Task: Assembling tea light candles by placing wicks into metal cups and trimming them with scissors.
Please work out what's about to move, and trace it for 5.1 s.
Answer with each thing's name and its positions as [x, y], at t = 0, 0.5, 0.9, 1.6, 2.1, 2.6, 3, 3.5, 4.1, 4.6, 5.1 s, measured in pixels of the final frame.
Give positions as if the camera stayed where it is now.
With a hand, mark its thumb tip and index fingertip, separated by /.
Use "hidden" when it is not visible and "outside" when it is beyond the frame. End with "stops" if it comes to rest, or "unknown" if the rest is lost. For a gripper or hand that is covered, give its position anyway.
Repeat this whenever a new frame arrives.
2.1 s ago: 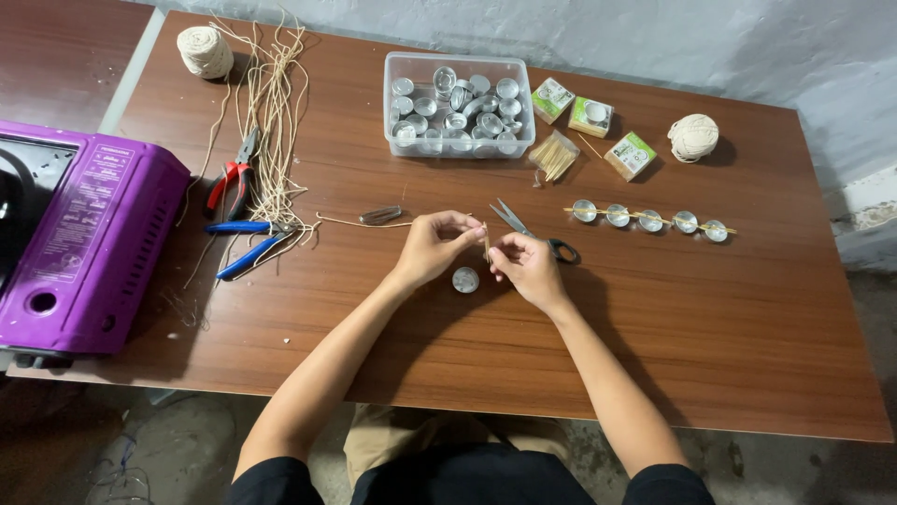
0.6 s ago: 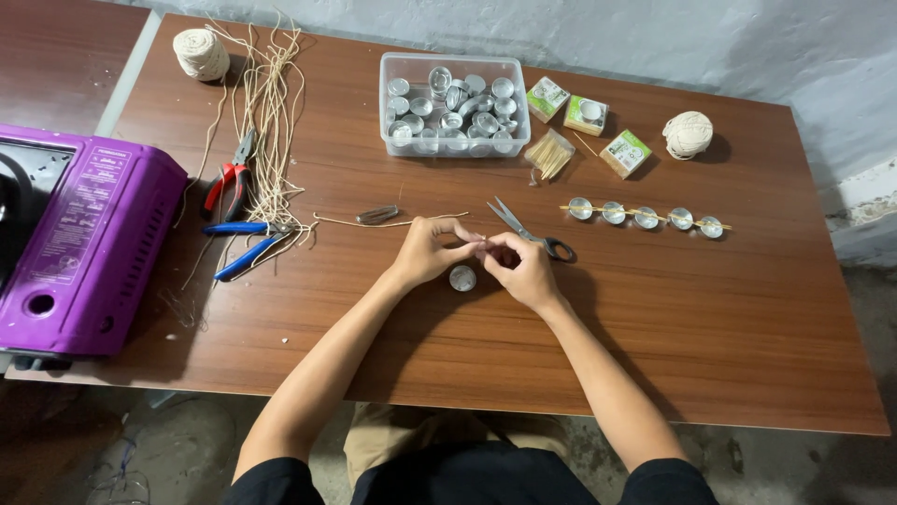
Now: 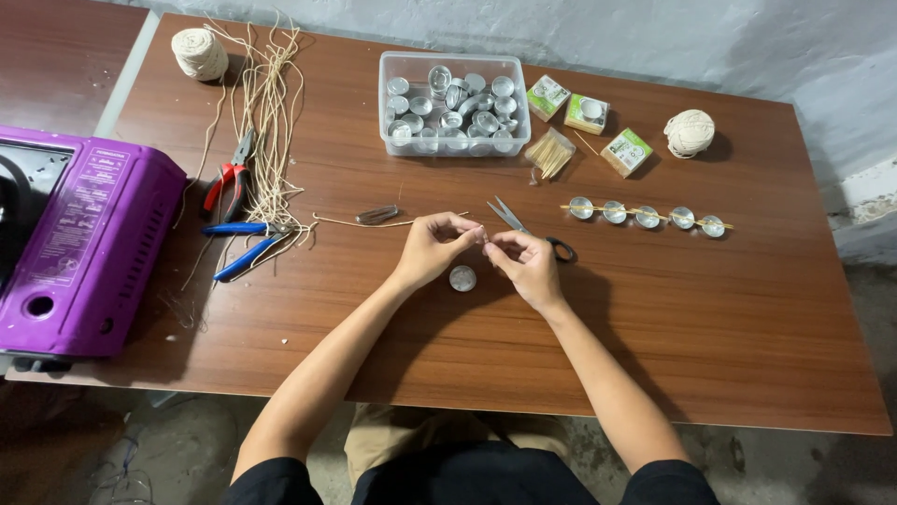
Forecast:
toothpick wick holder: [485, 243] [487, 242] [486, 242] [483, 243] [482, 231] [484, 229] [485, 231] [489, 231] [499, 233] [503, 241] [507, 238]
left hand: [484, 237]/[483, 228] [487, 240]/[483, 229] [487, 242]/[482, 229] [480, 236]/[482, 211] [466, 214]/[464, 200] [466, 215]/[464, 204] [469, 218]/[465, 205] [469, 219]/[465, 207] [477, 226]/[471, 215] [484, 231]/[477, 222] [487, 232]/[476, 223]
right hand: [486, 248]/[486, 240] [487, 244]/[487, 238] [487, 245]/[485, 237] [511, 231]/[506, 230] [499, 243]/[498, 235] [501, 243]/[500, 239] [504, 243]/[505, 241] [502, 242]/[503, 237] [505, 238]/[505, 235] [497, 244]/[497, 239] [497, 241]/[500, 229]

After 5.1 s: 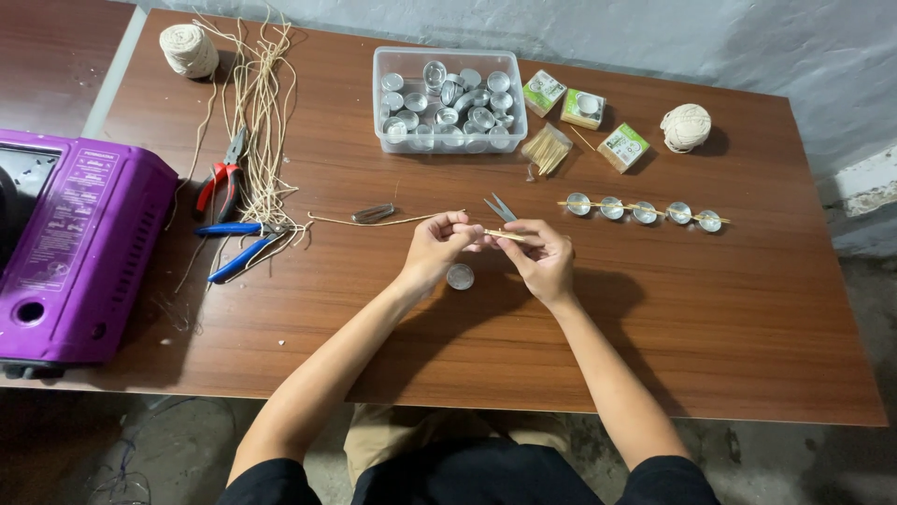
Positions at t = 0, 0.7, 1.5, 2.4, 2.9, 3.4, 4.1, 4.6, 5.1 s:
toothpick wick holder: [506, 236] [497, 234] [492, 237] [463, 267] [462, 273] stops
left hand: [486, 230]/[474, 220] [479, 230]/[467, 221] [478, 235]/[464, 224] [447, 270]/[435, 262] [442, 279]/[434, 272] stops
right hand: [495, 238]/[498, 226] [505, 234]/[499, 232] [500, 237]/[494, 238] [475, 270]/[468, 265] [478, 277]/[472, 275] [479, 280]/[474, 278] [477, 280]/[473, 279] [476, 284]/[472, 271] [463, 296]/[462, 261]

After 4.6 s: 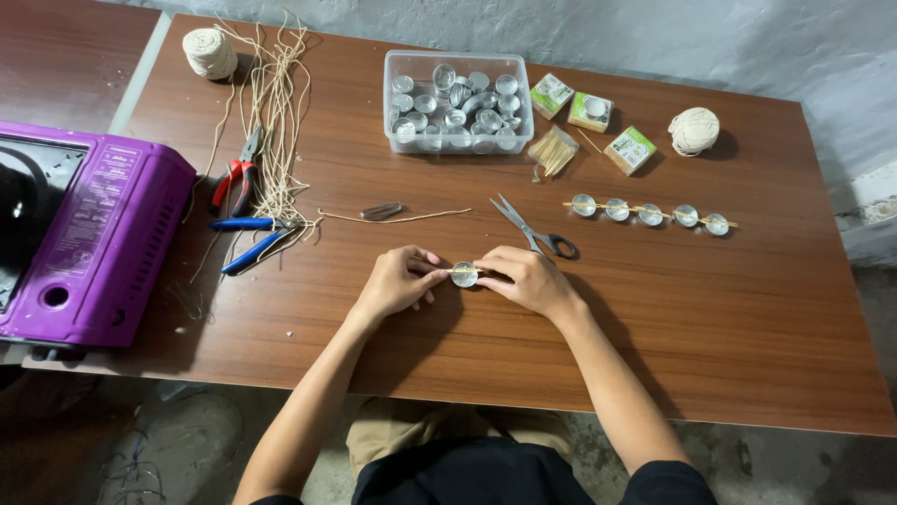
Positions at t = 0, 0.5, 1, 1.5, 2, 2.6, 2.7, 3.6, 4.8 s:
toothpick wick holder: [464, 271] [466, 271] [465, 269] [462, 271] [462, 270] [462, 269] [462, 269] [465, 271] [682, 258]
metal tea light cup: [464, 275] [464, 275] [463, 272] [462, 273] [462, 273] [462, 273] [462, 273] [462, 273] [686, 263]
right hand: [478, 280]/[474, 267] [465, 292]/[465, 258] [472, 282]/[470, 264] [472, 272]/[471, 272] [472, 272]/[470, 269] [474, 272]/[469, 269] [474, 272]/[469, 268] [469, 294]/[469, 253] [677, 279]/[688, 250]

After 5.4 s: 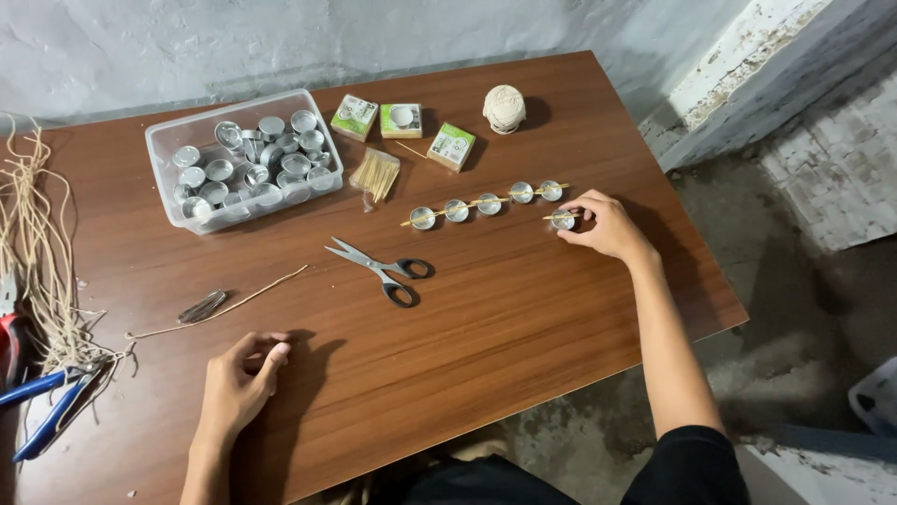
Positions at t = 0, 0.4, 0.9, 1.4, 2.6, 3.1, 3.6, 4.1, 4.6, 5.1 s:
metal tea light cup: hidden hidden hidden hidden [319, 186] [308, 318] [299, 323] stops
small bundle of thin wire: [203, 306] [203, 306] [203, 306] [203, 306] [203, 306] [198, 302] [191, 297] [133, 281] [283, 311] [297, 315]
strand of cream wick string: [221, 313] [221, 313] [221, 313] [221, 313] [221, 313] [221, 313] [217, 291] [152, 285] [144, 283] [144, 283]
left hand: [284, 346]/[289, 347] [289, 341]/[293, 342] [280, 344]/[281, 339] [291, 302]/[289, 300] [288, 294]/[289, 296] [240, 322]/[218, 292] [212, 303]/[204, 289] [152, 277]/[133, 271] [281, 304]/[281, 299] [304, 315]/[302, 305]
right hand: [561, 235]/[560, 212] [563, 235]/[561, 214] [566, 251]/[579, 208] [378, 194]/[370, 172] [311, 193]/[308, 189] [319, 333]/[311, 319] [306, 334]/[301, 309] [312, 325]/[305, 304] [313, 315]/[303, 282] [325, 300]/[330, 288]

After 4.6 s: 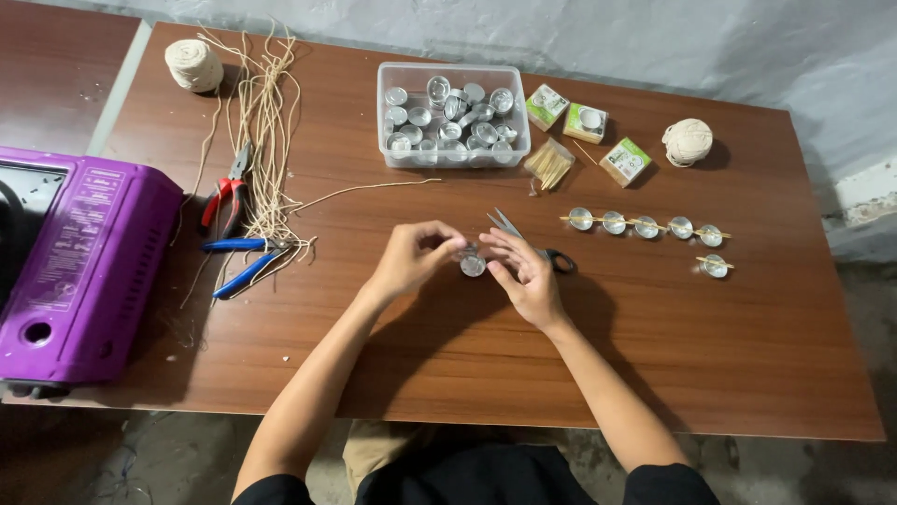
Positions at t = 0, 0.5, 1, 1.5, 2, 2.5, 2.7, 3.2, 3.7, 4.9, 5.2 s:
black-handled scissors: [524, 243] [524, 243] [524, 243] [524, 243] [524, 243] [523, 257] [526, 257] [519, 266] [492, 260] stops
small bundle of thin wire: [464, 250] [471, 258] [469, 251] [466, 248] [441, 238] [424, 227] [425, 226] [425, 228] [449, 241] [457, 245] [457, 245]
left hand: [465, 243]/[465, 239] [482, 260]/[481, 250] [484, 259]/[479, 250] [471, 243]/[478, 242] [444, 219]/[454, 221] [422, 208]/[432, 207] [419, 207]/[429, 204] [411, 208]/[420, 203] [445, 223]/[455, 224] [460, 230]/[469, 229] [463, 231]/[472, 229]
right hand: [490, 263]/[491, 231] [497, 253]/[503, 244] [511, 252]/[519, 245] [518, 248]/[527, 241] [523, 243]/[530, 224] [522, 296]/[528, 261] [532, 291]/[535, 261] [526, 310]/[520, 271] [488, 302]/[485, 265] [489, 281]/[482, 273] [490, 279]/[483, 273]

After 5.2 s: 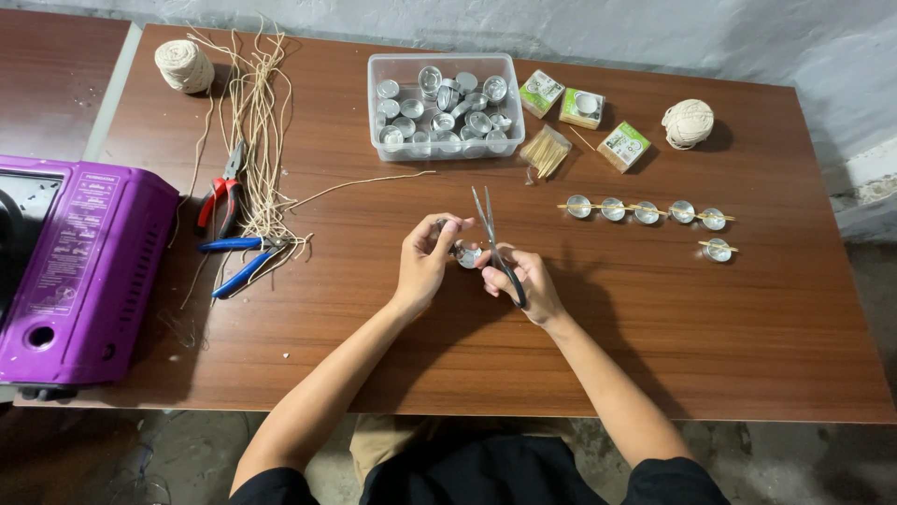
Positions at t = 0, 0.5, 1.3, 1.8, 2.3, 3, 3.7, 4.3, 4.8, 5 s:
black-handled scissors: [493, 247] [495, 249] [512, 233] [519, 224] [510, 229] [512, 229] [447, 249] [349, 300] [342, 278] [341, 276]
small bundle of thin wire: [448, 237] [449, 237] [378, 200] [408, 211] stops
left hand: [456, 223]/[465, 221] [458, 223]/[466, 221] [375, 186]/[388, 188] [413, 223]/[413, 193] [425, 236]/[408, 200] [417, 230]/[407, 205] [476, 310]/[449, 259] [372, 336]/[325, 310] [361, 318]/[321, 282] [366, 314]/[319, 270]
right hand: [486, 271]/[479, 265] [487, 274]/[481, 269] [498, 255]/[507, 240] [527, 256]/[528, 222] [521, 259]/[520, 227] [525, 254]/[519, 225] [462, 287]/[450, 256] [454, 183]/[450, 174] [461, 191]/[467, 188] [473, 195]/[475, 186]

